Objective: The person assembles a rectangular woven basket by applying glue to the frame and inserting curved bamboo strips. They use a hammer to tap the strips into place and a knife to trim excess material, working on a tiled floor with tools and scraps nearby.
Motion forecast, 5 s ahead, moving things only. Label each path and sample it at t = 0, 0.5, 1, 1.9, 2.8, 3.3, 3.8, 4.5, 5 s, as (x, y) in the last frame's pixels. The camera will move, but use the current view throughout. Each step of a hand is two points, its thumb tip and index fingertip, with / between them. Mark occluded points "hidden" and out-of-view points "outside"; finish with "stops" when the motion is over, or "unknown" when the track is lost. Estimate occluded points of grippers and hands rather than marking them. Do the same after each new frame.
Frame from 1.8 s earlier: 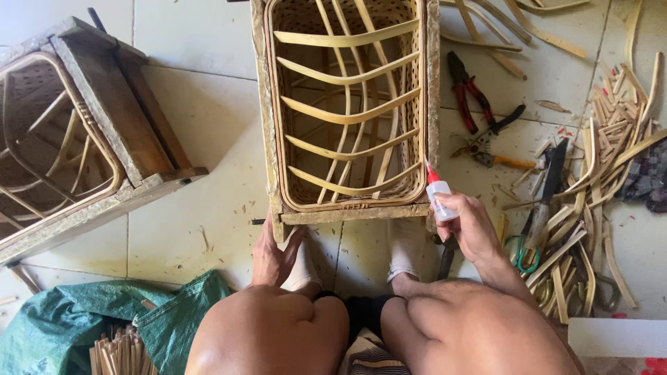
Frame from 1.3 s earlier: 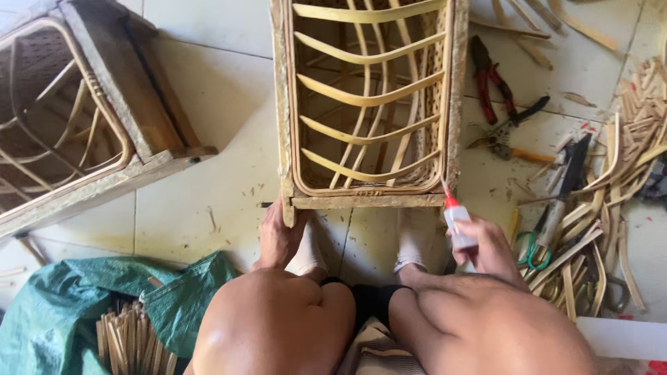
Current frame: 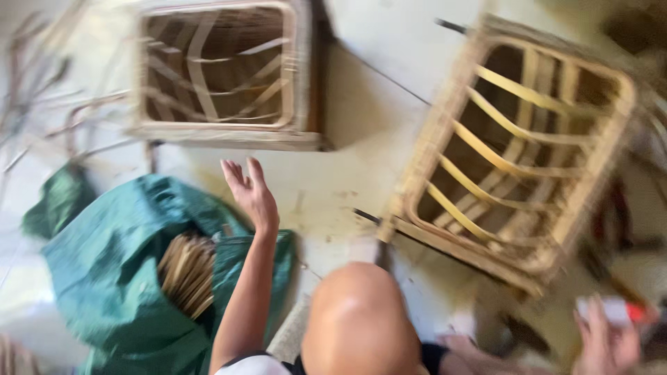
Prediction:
woven basket in pale wooden mold: (516, 156) (516, 156) (516, 156) (440, 119) (456, 169) (471, 166) (491, 160) (487, 149) (484, 143)
woven basket in grey wooden mold: (224, 71) (218, 69) (235, 14) stops
white glue bottle with red nozzle: (610, 311) (618, 325) (620, 299) (628, 147) (553, 273) (553, 273) (552, 305) (547, 272) (503, 255)
left hand: (254, 165)/(225, 163) (224, 110)/(202, 147) (406, 178)/(383, 120) (326, 170)/(295, 151) (328, 191)/(318, 177) (336, 189)/(326, 172) (344, 181)/(335, 163) (347, 167)/(335, 149) (349, 170)/(341, 151)
right hand: (595, 300)/(605, 298) (606, 310)/(614, 308) (626, 304)/(614, 290) (610, 154)/(616, 138) (559, 274)/(541, 281) (559, 270)/(548, 286) (560, 305)/(538, 307) (545, 288)/(558, 256) (506, 272)/(512, 240)

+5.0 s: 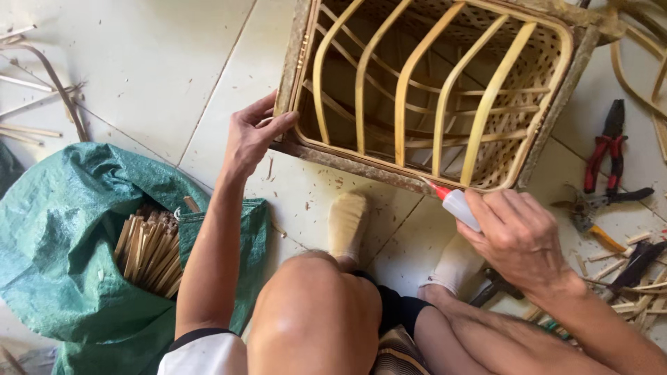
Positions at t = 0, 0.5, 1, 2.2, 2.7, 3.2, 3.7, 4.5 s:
woven basket in pale wooden mold: (432, 85) (430, 94) (356, 124) outside stops
white glue bottle with red nozzle: (459, 206) (436, 207) (518, 156) (312, 169) (579, 193) (551, 333) (490, 332) hidden
left hand: (292, 117)/(284, 92) (289, 133)/(290, 118) (230, 150)/(243, 158) (127, 185)/(65, 186) (313, 207)/(228, 183) (355, 188)/(320, 143) (394, 156)/(420, 85) (384, 160)/(396, 101)
right hand: (461, 223)/(469, 191) (444, 219)/(447, 195) (523, 162)/(507, 154) (319, 178)/(310, 165) (549, 187)/(542, 172) (532, 336)/(540, 321) (490, 335)/(483, 325) outside

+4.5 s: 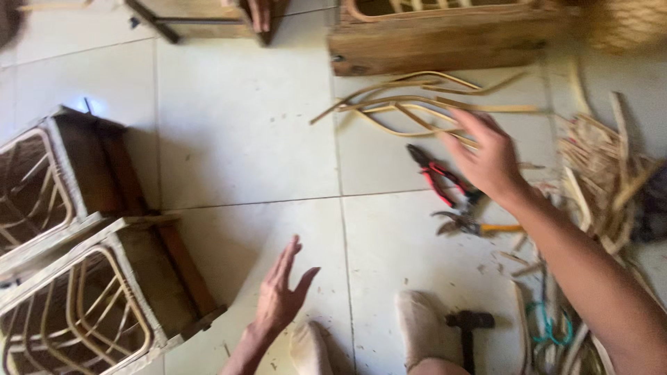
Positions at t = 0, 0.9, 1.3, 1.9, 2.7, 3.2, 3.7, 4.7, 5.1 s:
woven basket in reddish-brown wooden mold: (443, 31) (443, 31) (428, 6) (399, 14) (372, 164) (333, 202) (330, 217) (356, 212) (355, 212)
dark metal hammer: (468, 331) (468, 331) (468, 331) (468, 331) (468, 331) (468, 331) (508, 324) (328, 283) (309, 223)
bunch of curved bamboo strips: (417, 102) (417, 102) (417, 111) (477, 143) (502, 168) stops
left hand: (317, 271)/(292, 234) (341, 59)/(323, 17) (366, 69)/(352, 37) (356, 117)/(339, 92) (324, 262)/(321, 217) (346, 310)/(329, 291) (319, 323)/(334, 303) (285, 291)/(300, 272) (306, 306)/(297, 273)
right hand: (450, 139)/(458, 114) (398, 141)/(406, 88) (407, 127)/(400, 92) (510, 160)/(508, 127) (390, 229)/(425, 208) (456, 316)/(471, 307) (502, 366)/(499, 351) (329, 308)/(318, 284) (304, 252)/(295, 234)

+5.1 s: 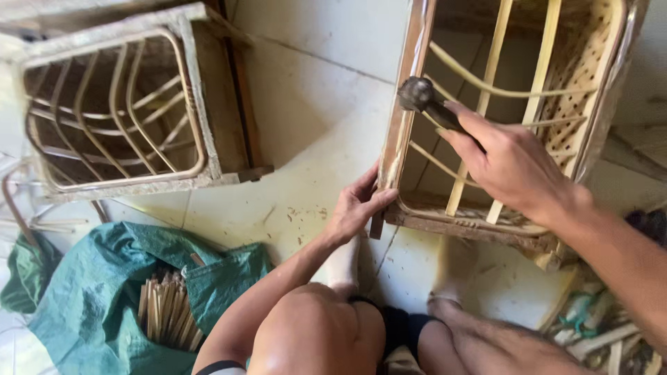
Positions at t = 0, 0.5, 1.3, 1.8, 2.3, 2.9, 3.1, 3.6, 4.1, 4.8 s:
woven basket in reddish-brown wooden mold: (511, 115) (521, 95) (501, 103) (472, 111) (480, 105) (471, 111) (469, 98) (476, 86) (466, 91) (478, 82)
dark metal hammer: (429, 104) (417, 184) (434, 25) outside (588, 150) (530, 224) (508, 241) (512, 270) (538, 272) (596, 182)
left hand: (393, 194)/(383, 155) (397, 226)/(382, 161) (404, 180)/(376, 132) (411, 222)/(405, 207) (412, 213)/(396, 195) (407, 217)/(398, 198) (393, 181)/(398, 168) (380, 113)/(374, 92) (381, 132)/(369, 108) (386, 136)/(367, 87)
right hand: (451, 134)/(442, 107) (437, 212)/(430, 178) (458, 58)/(452, 67) (664, 25)/(642, 37) (586, 189)/(594, 169) (523, 260)/(531, 248) (519, 270)/(528, 264) (444, 284)/(448, 273) (455, 336)/(455, 312) (584, 216)/(588, 195)

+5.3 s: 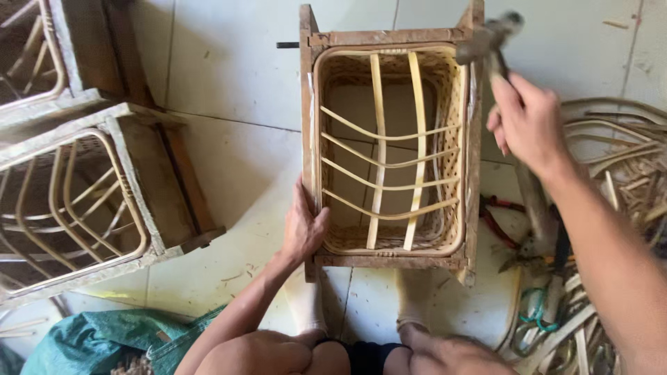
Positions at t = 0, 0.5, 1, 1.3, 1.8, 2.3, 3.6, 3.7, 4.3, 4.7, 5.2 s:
woven basket in reddish-brown wooden mold: (391, 151) (404, 152) (370, 141) (373, 141) (399, 153) (401, 152) (402, 139) (401, 139) (398, 141) (394, 136) (387, 145)
dark metal hammer: (493, 50) (445, 65) (470, 301) stops
red and black pliers: (498, 217) (498, 217) (498, 217) (498, 217) (503, 197) (503, 119) (365, 95) (364, 95) (360, 132) (351, 125) (366, 112)
left hand: (324, 209)/(299, 170) (331, 207)/(302, 167) (316, 202)/(300, 189) (313, 209)/(297, 195) (307, 138)/(303, 126) (326, 119)/(323, 109) (331, 116)/(317, 97) (331, 117)/(317, 98) (324, 158)/(311, 131) (322, 156)/(311, 129) (316, 144)/(313, 126)
right hand: (494, 84)/(486, 97) (453, 97)/(447, 96) (478, 324)/(485, 317) (494, 296)/(500, 287) (500, 216)/(514, 211) (499, 151)/(491, 142) (399, 117)/(405, 125) (396, 113)/(418, 121) (400, 161)/(390, 153) (387, 147)/(393, 152) (398, 141)/(392, 133)

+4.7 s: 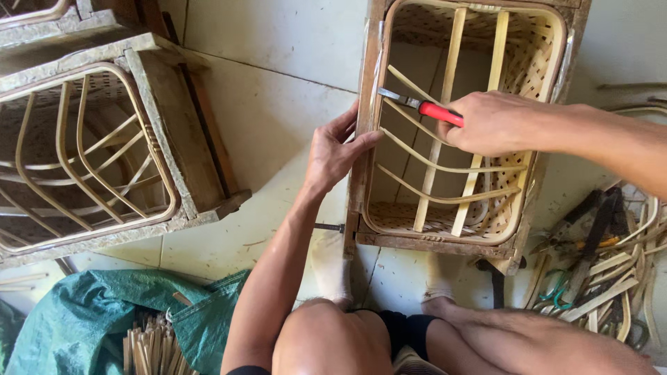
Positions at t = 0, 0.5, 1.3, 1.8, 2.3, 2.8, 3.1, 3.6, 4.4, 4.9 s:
woven basket in reddish-brown wooden mold: (464, 123) (452, 132) (455, 124) (453, 142) (456, 137) (454, 135) (453, 146) (465, 133) (431, 137) (432, 135)
red and black pliers: (427, 108) (453, 96) (435, 63) (445, 64) (440, 60) (446, 62) (474, 85) (473, 69) (602, 81) (568, 103)
left hand: (378, 137)/(363, 102) (370, 122)/(366, 99) (384, 86)/(372, 60) (390, 55)/(368, 12) (391, 52)/(364, 8) (394, 45)/(376, 12) (417, 17)/outside (436, 20)/outside (442, 24)/outside (456, 26)/(494, 7)
right hand: (455, 136)/(456, 140) (474, 132)/(461, 120) (459, 101)/(466, 101) (454, 104)/(436, 95) (450, 100)/(432, 94) (450, 105)/(440, 103) (473, 102)/(448, 103) (462, 92)/(450, 102) (586, 128)/(578, 128) (503, 77)/(501, 78)

